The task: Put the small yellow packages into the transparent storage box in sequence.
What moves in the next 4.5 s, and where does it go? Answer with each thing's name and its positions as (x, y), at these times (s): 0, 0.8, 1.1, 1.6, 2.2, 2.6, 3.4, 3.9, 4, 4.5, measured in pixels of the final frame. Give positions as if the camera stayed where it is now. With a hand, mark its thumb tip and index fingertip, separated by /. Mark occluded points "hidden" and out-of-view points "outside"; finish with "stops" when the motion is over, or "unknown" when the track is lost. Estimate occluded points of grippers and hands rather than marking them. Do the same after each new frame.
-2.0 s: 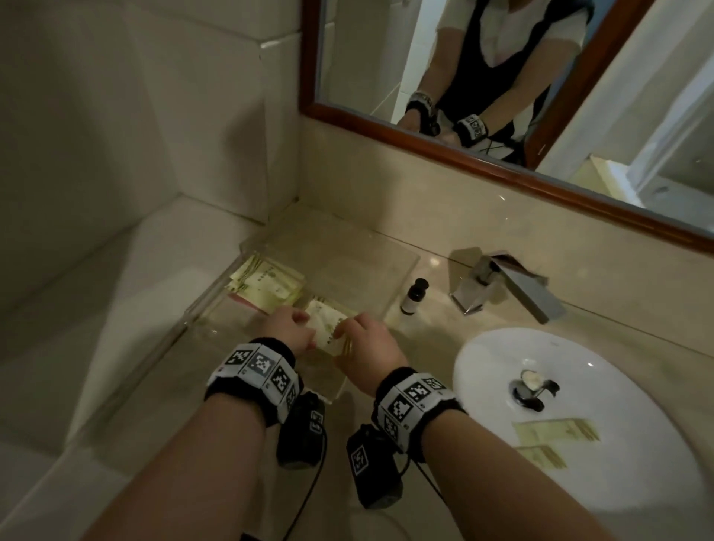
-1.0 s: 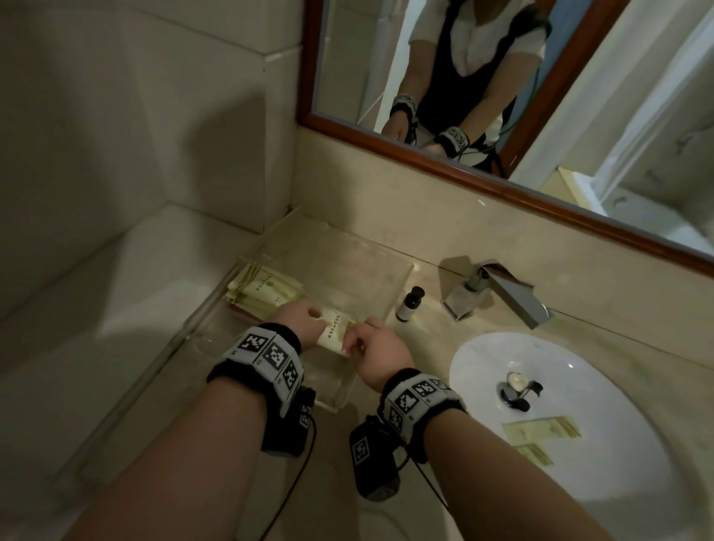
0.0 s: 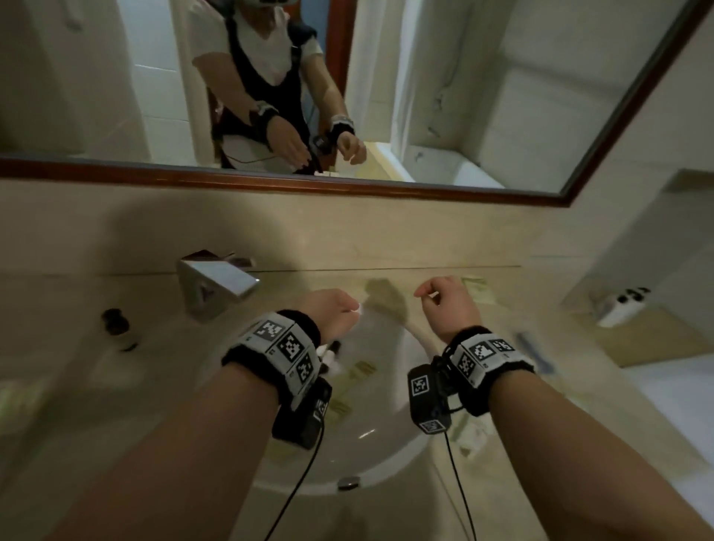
small yellow packet: (480, 291) (480, 284) (477, 283) (467, 287) (435, 283) (390, 289) (279, 280) (103, 310) (48, 330) outside
left hand: (360, 310)/(359, 306) (425, 285)/(417, 282) (418, 287)/(412, 286) (407, 291)/(402, 292) (407, 288)/(393, 276) (382, 277)/(367, 269) (253, 269)/(256, 264) (55, 301)/(64, 288) outside outside
right hand: (426, 294)/(416, 295) (479, 292)/(486, 280) (457, 299)/(478, 287) (476, 298)/(476, 294) (452, 281)/(449, 275) (403, 278)/(395, 274) (288, 270)/(289, 263) (97, 304)/(111, 292) (13, 355)/(35, 325) outside

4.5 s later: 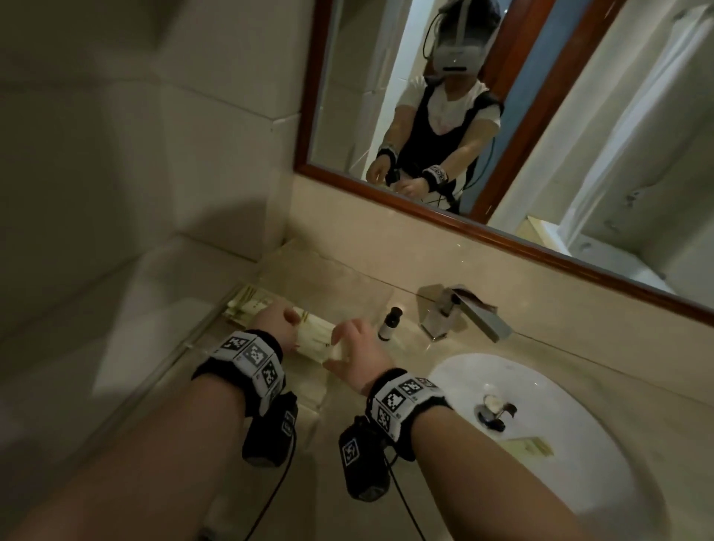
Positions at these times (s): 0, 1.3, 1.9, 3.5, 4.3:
long yellow packet: (496, 470) (496, 470) (496, 470) (470, 475) (521, 399)
left hand: (290, 328)/(297, 323) (316, 329)/(316, 324) (453, 373)/(457, 375) (502, 404)/(491, 406) (497, 402)/(476, 375)
right hand: (324, 360)/(332, 337) (337, 360)/(333, 354) (500, 424)/(498, 431) (514, 478)/(508, 474) (548, 408)/(548, 404)

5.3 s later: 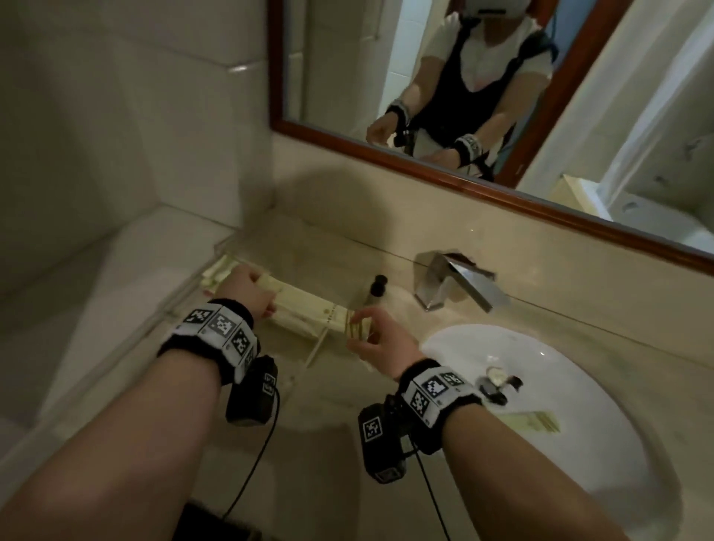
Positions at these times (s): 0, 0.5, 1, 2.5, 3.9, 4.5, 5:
long yellow packet: (307, 303) (232, 328) (238, 325) (249, 334) stops
long yellow packet: (528, 422) (528, 422) (528, 422) hidden (510, 420) (539, 392) (513, 369)
left hand: (268, 293)/(256, 279) (202, 308)/(191, 306) (209, 307)/(206, 301) (447, 342)/(446, 342) (497, 389)/(484, 384) (495, 368)/(492, 370) (450, 344)/(440, 336)
right hand: (344, 338)/(347, 320) (271, 352)/(267, 337) (260, 344)/(266, 329) (489, 392)/(497, 399) (536, 424)/(528, 418) (549, 401)/(548, 395) (544, 377)/(538, 378)

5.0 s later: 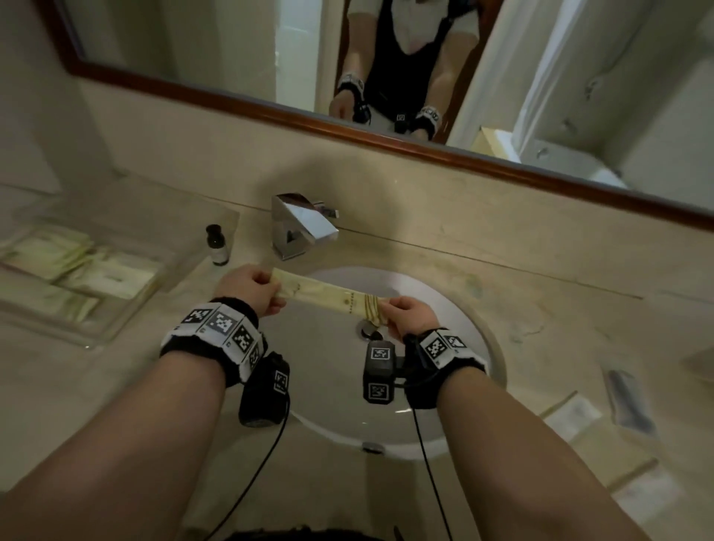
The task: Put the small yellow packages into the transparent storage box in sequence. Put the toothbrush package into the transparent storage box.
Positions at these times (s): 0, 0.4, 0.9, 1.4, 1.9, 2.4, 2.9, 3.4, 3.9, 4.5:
long yellow packet: (328, 296) (196, 281) outside outside outside outside outside outside stops
left hand: (273, 282)/(270, 277) (165, 277)/(164, 260) (0, 287)/outside outside outside outside/(5, 280) (18, 269)/(26, 269) (189, 238)/(192, 232) (377, 297)/(377, 288) (487, 351)/(481, 345)
right hand: (377, 302)/(376, 305) (286, 290)/(292, 289) (124, 306)/(108, 302) (75, 322)/(84, 309) (69, 305)/(75, 305) (62, 311)/(65, 309) (68, 293)/(67, 296) (250, 258)/(248, 256) (454, 329)/(446, 322) (583, 402)/(617, 403)

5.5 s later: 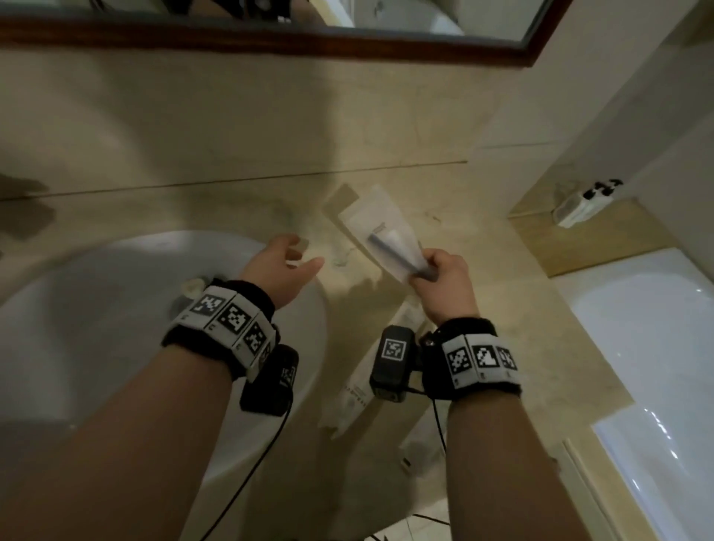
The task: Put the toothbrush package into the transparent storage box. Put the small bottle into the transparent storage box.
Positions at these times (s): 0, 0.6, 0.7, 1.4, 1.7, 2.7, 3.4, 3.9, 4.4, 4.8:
translucent toothbrush package: (386, 235) (204, 268) (160, 274) outside outside outside outside outside outside outside
left hand: (321, 251)/(297, 235) (133, 272)/(125, 275) (63, 287)/(57, 290) outside outside outside outside outside outside outside
right hand: (409, 280)/(407, 262) (226, 278)/(239, 249) (165, 287)/(183, 259) outside outside outside outside outside outside outside

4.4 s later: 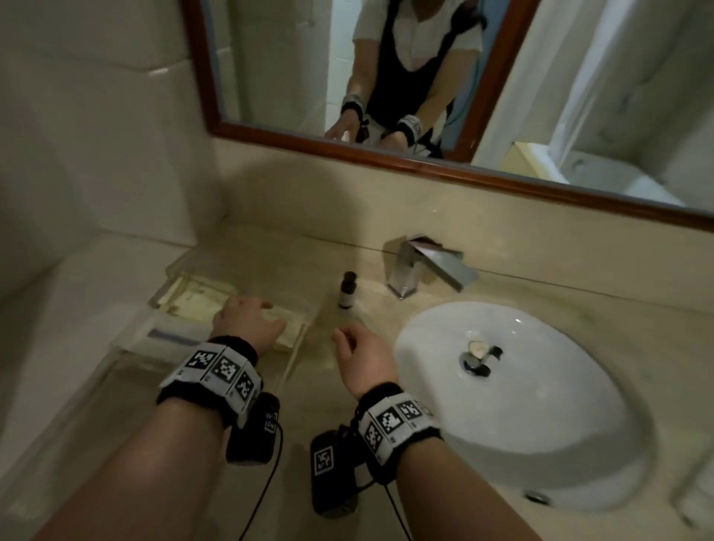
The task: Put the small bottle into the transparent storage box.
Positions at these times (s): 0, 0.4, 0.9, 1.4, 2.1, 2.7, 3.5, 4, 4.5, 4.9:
small dark bottle with white label: (489, 360) (489, 360) (489, 360) (489, 360) (484, 367) (482, 350) (268, 350) (250, 349) (253, 348) (256, 350)
left hand: (283, 317)/(266, 304) (430, 337)/(412, 321) (532, 362)/(511, 346) (489, 338)/(470, 327) (475, 358)/(462, 355) (495, 346)/(479, 339) (255, 332)/(247, 332) (225, 339)/(229, 336) (235, 329)/(236, 324) (238, 330)/(241, 328)
right hand: (333, 329)/(333, 337) (486, 357)/(478, 364) (587, 394)/(577, 399) (518, 361)/(508, 351) (492, 363)/(486, 355) (477, 360)/(476, 348) (267, 359)/(271, 339) (254, 350)/(260, 336) (260, 355)/(263, 342) (279, 330)/(285, 312)

